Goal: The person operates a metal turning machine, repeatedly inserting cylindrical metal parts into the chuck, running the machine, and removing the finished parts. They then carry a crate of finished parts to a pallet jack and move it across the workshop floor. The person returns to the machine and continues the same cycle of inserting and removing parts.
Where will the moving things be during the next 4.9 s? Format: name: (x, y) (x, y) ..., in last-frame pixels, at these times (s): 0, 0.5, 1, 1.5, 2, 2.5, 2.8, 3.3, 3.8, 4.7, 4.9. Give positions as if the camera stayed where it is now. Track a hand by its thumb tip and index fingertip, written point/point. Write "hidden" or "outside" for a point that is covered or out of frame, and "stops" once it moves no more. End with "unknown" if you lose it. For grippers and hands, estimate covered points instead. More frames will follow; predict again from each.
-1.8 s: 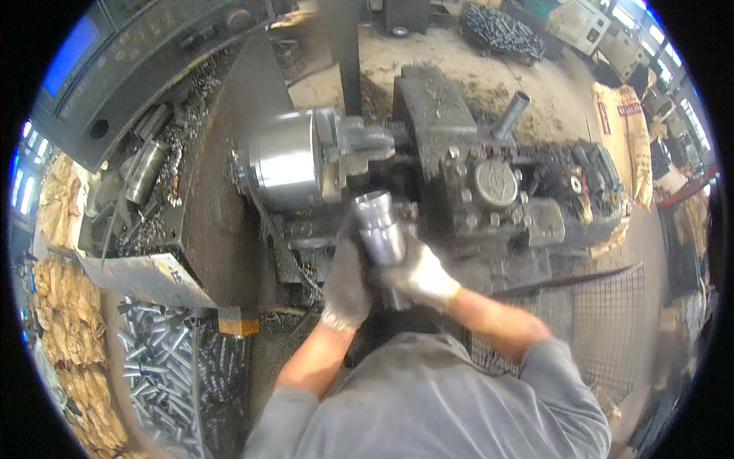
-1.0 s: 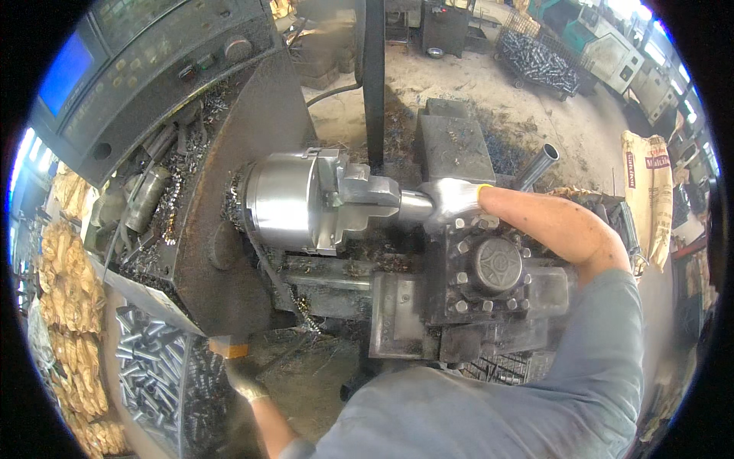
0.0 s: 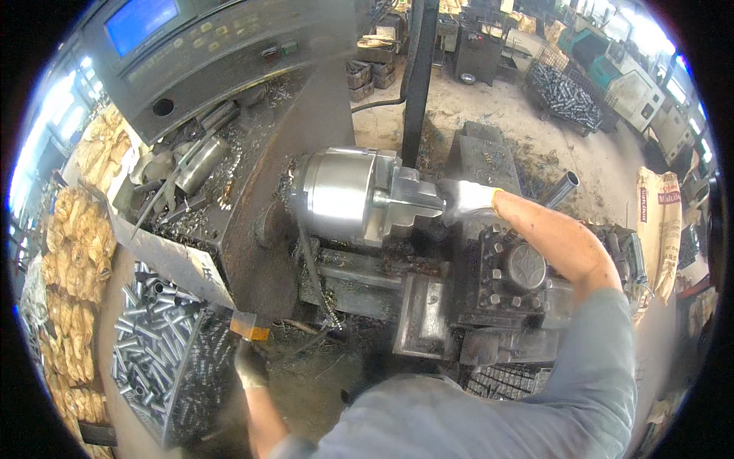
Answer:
left hand: (241, 334)/(251, 328) (262, 224)/(248, 189) (353, 280)/(344, 266) outside outside outside outside outside unknown
right hand: (446, 221)/(438, 195) (475, 335)/(472, 320) (405, 372)/(397, 360) (324, 431)/(319, 426) (299, 411)/(300, 403) outside/(250, 453) outside (229, 389)/(231, 390) unknown

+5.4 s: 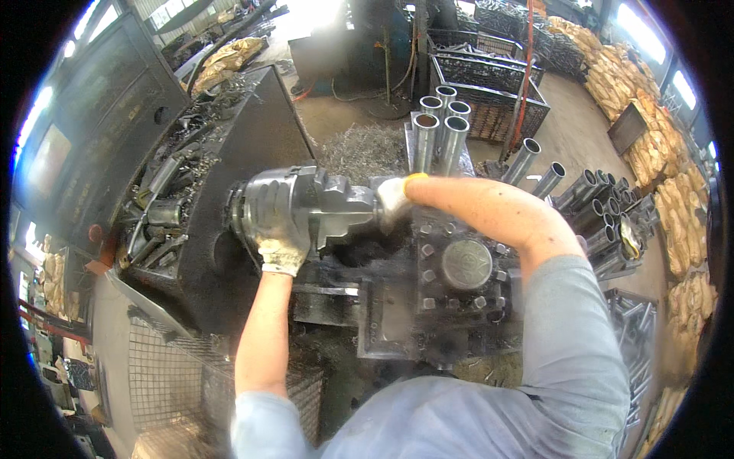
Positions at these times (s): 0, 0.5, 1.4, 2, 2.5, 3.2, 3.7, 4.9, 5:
shiny steel tube: (378, 204) (392, 207) (373, 354) (460, 348) stops
shiny steel tube: (521, 162) (521, 162) (521, 162) (521, 162) (519, 163) (493, 150) (331, 340) (405, 206) (394, 205)
split steel sleeve half: hidden hidden (378, 357) (345, 354) (335, 362) (304, 328) (320, 349) hidden hidden
split steel sleeve half: hidden hidden (388, 355) (383, 344) (383, 344) (383, 344) (393, 330) hidden hidden
left hand: (301, 211)/(284, 182) (299, 211)/(283, 185) (369, 337)/(371, 327) (325, 325)/(355, 326) (301, 354)/(325, 327) (314, 352)/(300, 280) (294, 318)/(333, 323) (285, 368)/(290, 367) (272, 372)/(276, 371)
right hand: (385, 230)/(390, 214) (410, 230)/(424, 215) (391, 382)/(403, 367) (436, 351)/(451, 327) (525, 152)/(527, 145) (492, 180)/(499, 154) (388, 341)/(395, 326) (433, 226)/(429, 201) (420, 227)/(419, 210)

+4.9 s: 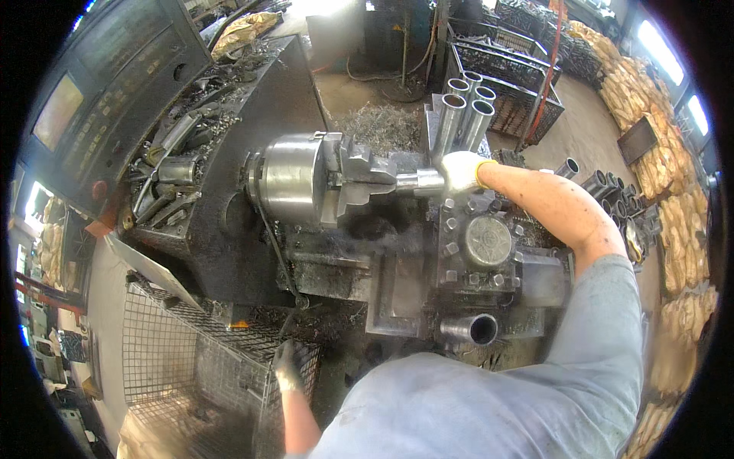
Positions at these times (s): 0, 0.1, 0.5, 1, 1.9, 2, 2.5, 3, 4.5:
shiny steel tube: (468, 329) (468, 329) (468, 329) (468, 329) (468, 329) (469, 331) (387, 404) outside outside
shiny steel tube: (422, 181) (412, 180) (405, 178) (403, 182) (403, 182) (403, 182) (403, 182) hidden hidden
left hand: (285, 340)/(290, 340) (271, 344)/(275, 343) (232, 332)/(243, 334) (227, 325)/(235, 329) (271, 316)/(264, 299) (336, 364)/(332, 349) (348, 445)/(338, 439) outside unknown
right hand: (449, 203)/(446, 179) (436, 204)/(436, 187) (414, 203)/(407, 176) (430, 183)/(429, 150) (513, 342)/(519, 324) (496, 341)/(507, 311) (393, 387)/(389, 380) outside unknown

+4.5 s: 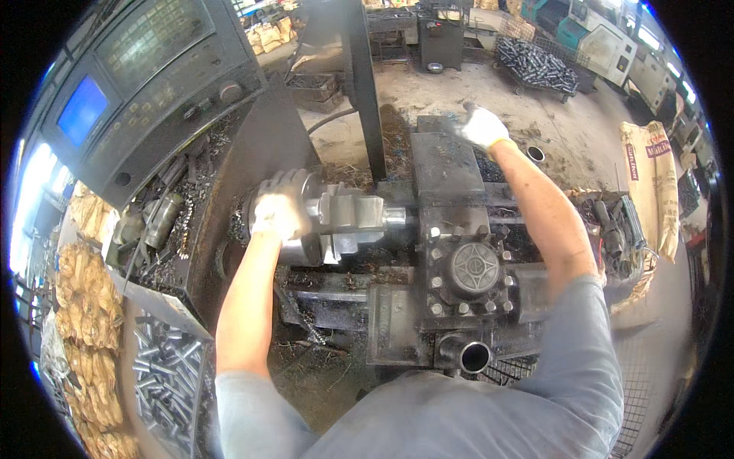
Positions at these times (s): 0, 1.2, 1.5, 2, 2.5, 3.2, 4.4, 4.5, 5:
machined steel tube: (396, 215) (382, 339) (387, 340) (419, 362) (554, 419) hidden hidden hidden hidden
shiny steel tube: (464, 353) (464, 353) (464, 353) (464, 353) (464, 353) (332, 336) (393, 216) (402, 213) (392, 221)
split steel sleeve half: hidden (394, 323) (388, 335) (380, 342) (349, 354) (330, 334) hidden hidden hidden
split steel sleeve half: hidden (272, 432) (355, 394) (384, 373) (384, 373) (336, 351) hidden hidden hidden
left hand: (307, 211)/(305, 172) (383, 334)/(391, 284) (400, 339)/(396, 319) (382, 321)/(380, 320) (322, 325)/(366, 328) (312, 302)/(339, 298) (245, 371)/(256, 370) (238, 365)/(251, 364) (238, 363)/(243, 359)
right hand: (453, 129)/(463, 127) (396, 352)/(405, 326) (400, 366)/(408, 352) (425, 390)/(438, 378) (504, 388)/(538, 357) (375, 333)/(393, 312) (413, 235)/(412, 210) (421, 233)/(422, 211) (438, 205)/(435, 177)

